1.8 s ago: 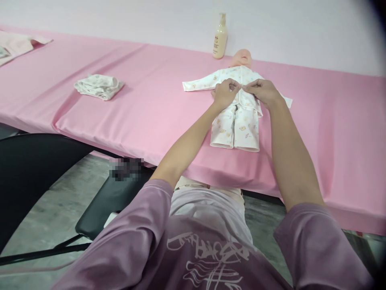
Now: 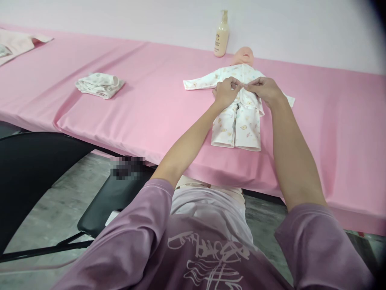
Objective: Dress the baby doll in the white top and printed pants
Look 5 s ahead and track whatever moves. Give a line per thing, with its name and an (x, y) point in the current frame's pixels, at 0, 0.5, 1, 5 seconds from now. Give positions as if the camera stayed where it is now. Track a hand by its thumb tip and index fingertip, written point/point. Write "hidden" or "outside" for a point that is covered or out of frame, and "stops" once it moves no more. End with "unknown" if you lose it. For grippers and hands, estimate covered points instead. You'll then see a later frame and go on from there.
left hand: (242, 84)/(239, 87) (243, 83)/(240, 86) (240, 85)/(240, 87) (245, 67)/(244, 72)
right hand: (244, 89)/(249, 87) (244, 89)/(249, 87) (244, 88)/(249, 87) (246, 75)/(247, 78)

